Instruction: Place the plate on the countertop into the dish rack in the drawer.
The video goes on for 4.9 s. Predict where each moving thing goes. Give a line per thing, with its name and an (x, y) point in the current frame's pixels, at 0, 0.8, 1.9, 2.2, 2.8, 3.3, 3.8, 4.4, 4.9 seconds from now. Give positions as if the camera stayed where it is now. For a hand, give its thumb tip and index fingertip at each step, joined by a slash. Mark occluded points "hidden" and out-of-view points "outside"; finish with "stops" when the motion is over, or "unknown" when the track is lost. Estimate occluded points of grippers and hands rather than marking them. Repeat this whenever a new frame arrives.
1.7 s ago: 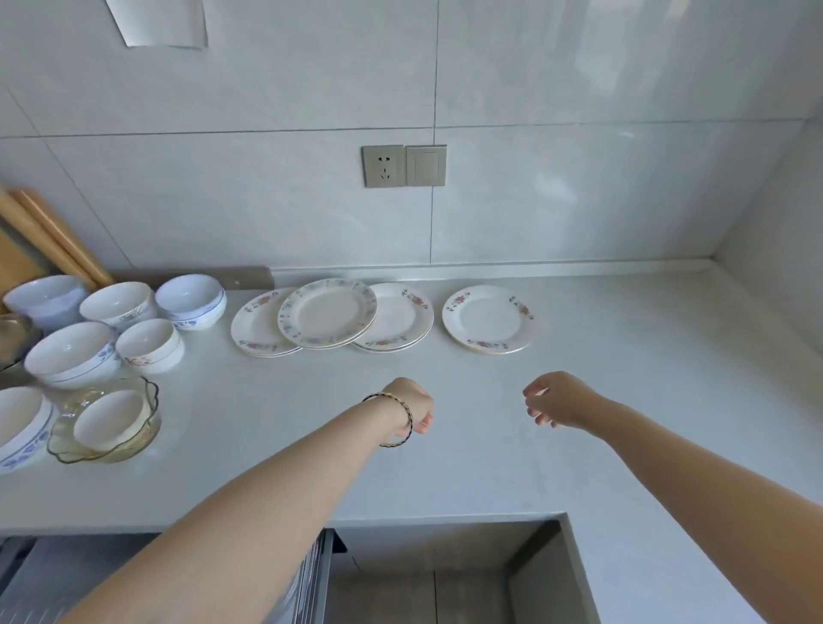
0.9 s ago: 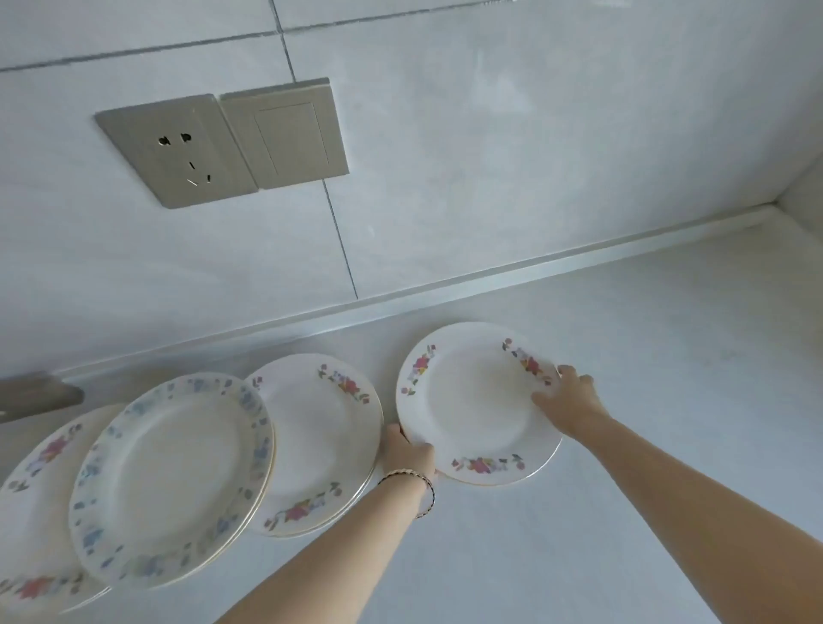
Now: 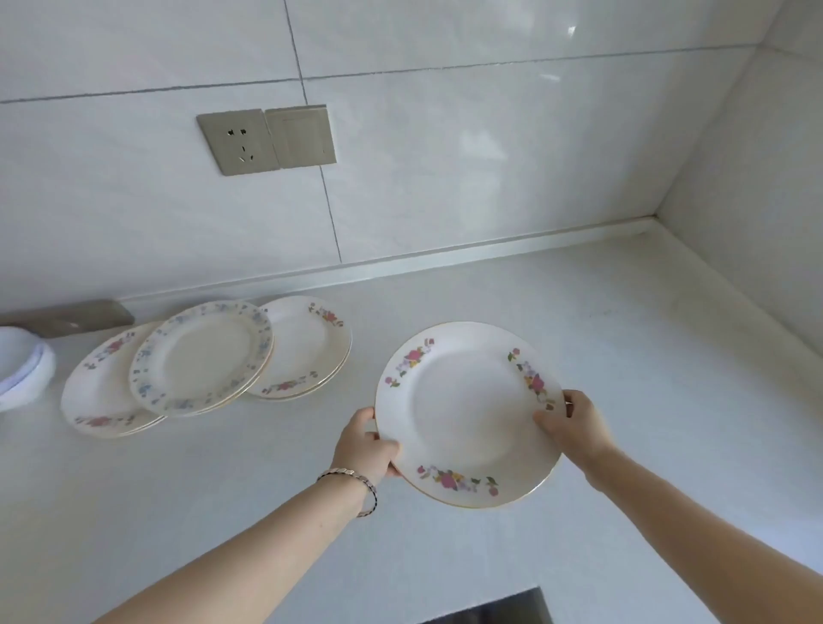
white plate with pink flowers: (471, 413) outside outside outside outside outside stops
left hand: (390, 452)/(391, 413) outside outside outside outside outside outside outside outside
right hand: (531, 416)/(536, 404) outside outside outside outside outside outside outside outside

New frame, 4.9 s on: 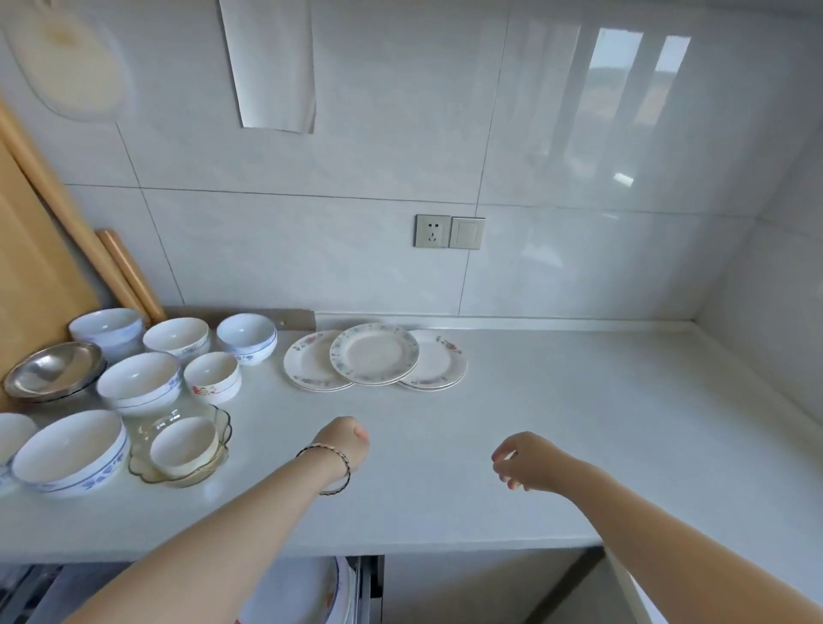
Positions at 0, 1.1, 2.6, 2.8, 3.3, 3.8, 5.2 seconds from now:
stack of blue-flowered plates: (374, 354) (376, 356) outside outside outside outside outside
left hand: (353, 438)/(366, 440) (338, 373)/(344, 367) outside outside outside outside outside
right hand: (503, 466)/(492, 468) (410, 350)/(407, 350) outside outside outside outside outside

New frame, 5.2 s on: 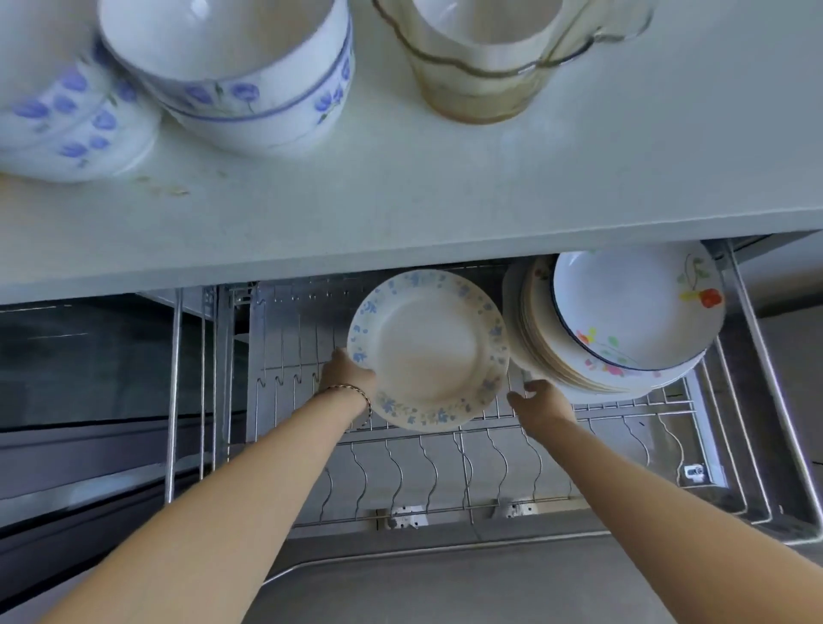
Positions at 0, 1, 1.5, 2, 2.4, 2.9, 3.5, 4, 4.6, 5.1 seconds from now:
stack of blue-flowered plates: (428, 349) (442, 336) (442, 336) (442, 336) (442, 336) (442, 336) (442, 336) (442, 336) (442, 336) hidden
stack of pink-flowered plates: outside outside outside outside outside outside outside (522, 439) (418, 372) (428, 353)
left hand: (366, 373)/(355, 360) outside outside outside outside outside outside (469, 540)/(445, 499) (349, 389)/(346, 385) (359, 374)/(351, 368)
right hand: (510, 395)/(521, 388) outside outside outside outside outside outside (659, 402)/(653, 418) (494, 376)/(484, 374) (501, 363)/(498, 361)

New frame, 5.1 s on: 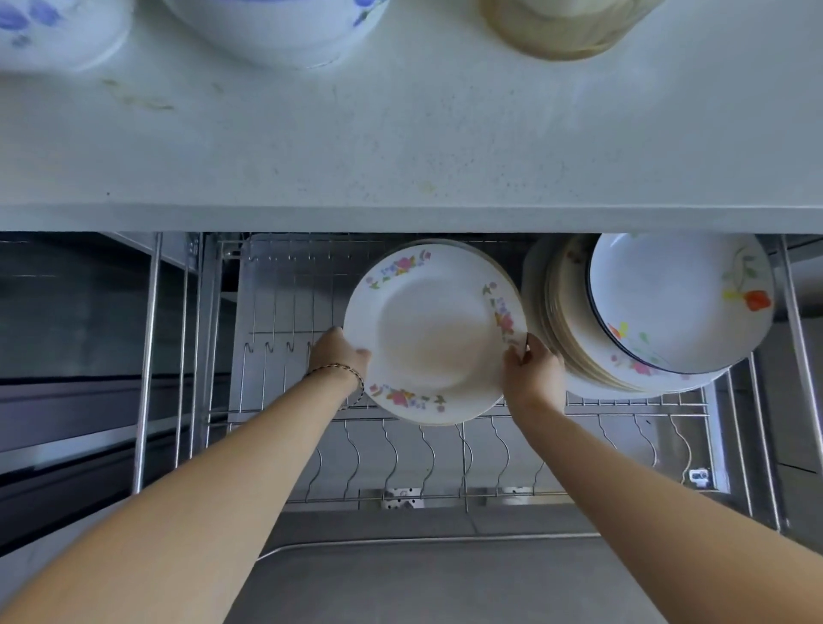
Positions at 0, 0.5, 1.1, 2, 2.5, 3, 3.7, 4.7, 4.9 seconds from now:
stack of pink-flowered plates: (435, 332) (437, 326) (439, 321) (465, 329) stops
left hand: (359, 350)/(350, 342) (367, 347)/(360, 324) (370, 331)/(358, 306) (631, 338)/(682, 381) unknown
right hand: (516, 351)/(511, 348) (506, 339)/(525, 335) (505, 353)/(501, 347) outside/(821, 394) unknown

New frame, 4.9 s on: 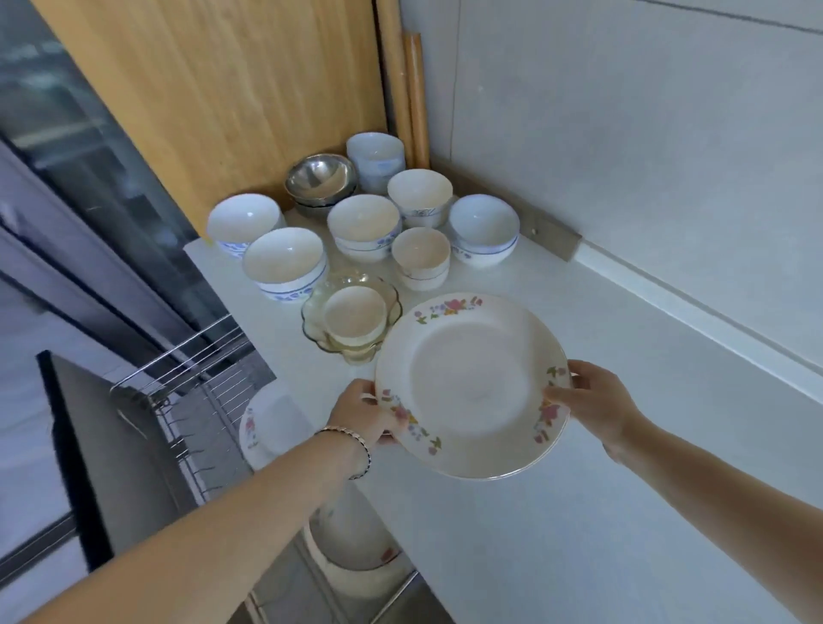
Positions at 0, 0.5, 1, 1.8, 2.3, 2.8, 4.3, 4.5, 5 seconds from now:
stack of pink-flowered plates: (472, 385) (155, 601) (151, 521) (257, 419) (273, 419) (276, 416) (281, 419) stops
left hand: (408, 426)/(394, 397) outside/(55, 594) (81, 517)/(94, 494) (236, 398)/(243, 393) (254, 396)/(261, 391) (256, 400)/(270, 391) (287, 372)/(289, 392) (291, 368)/(286, 393) (275, 375)/(277, 397)
right hand: (549, 401)/(539, 386) outside/(260, 613) (217, 564)/(215, 556) (267, 473)/(272, 463) (278, 470)/(289, 465) (290, 460)/(317, 463) (306, 460)/(319, 465) (305, 466)/(320, 468) (309, 462)/(312, 465)

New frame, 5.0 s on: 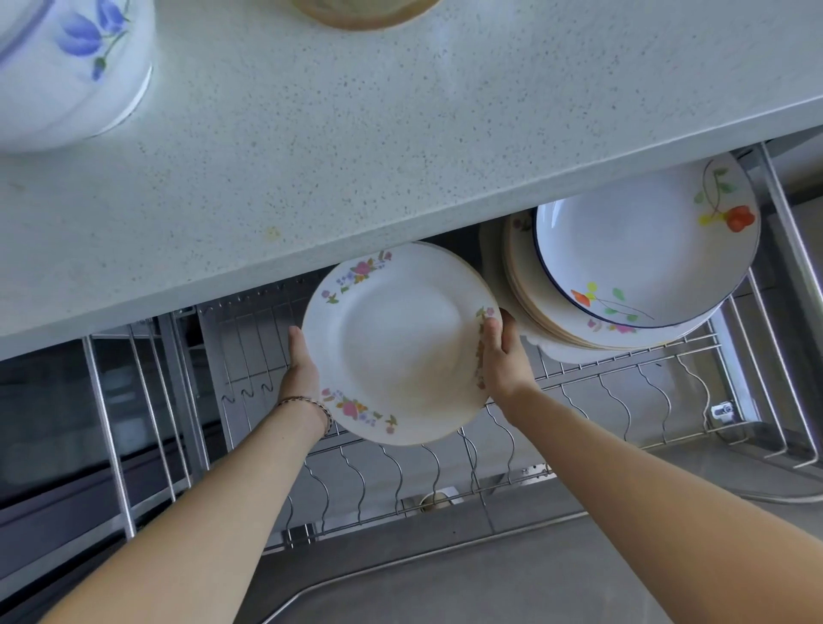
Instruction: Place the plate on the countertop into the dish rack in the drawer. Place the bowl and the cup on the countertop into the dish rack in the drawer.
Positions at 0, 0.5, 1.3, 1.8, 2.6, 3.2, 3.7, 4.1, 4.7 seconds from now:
stack of pink-flowered plates: (401, 342) (401, 328) (324, 350) stops
scalloped glass bowl with white cup: (366, 10) (366, 10) (366, 10) (366, 10) (426, 377) (284, 340) (280, 336) (261, 337) (245, 351)
left hand: (297, 323)/(337, 338) (293, 301)/(337, 323) (322, 361)/(346, 369) outside/(7, 185) outside/(171, 591) (96, 458)/(103, 431) (149, 448)/(147, 456) (139, 448)/(144, 455) (138, 450)/(149, 460)
right hand: (492, 309)/(482, 315) (490, 293)/(477, 305) (490, 377)/(490, 388) outside outside/(501, 522) (218, 431)/(225, 364) (262, 369)/(273, 346) (244, 377)/(261, 356) (262, 398)/(265, 406)

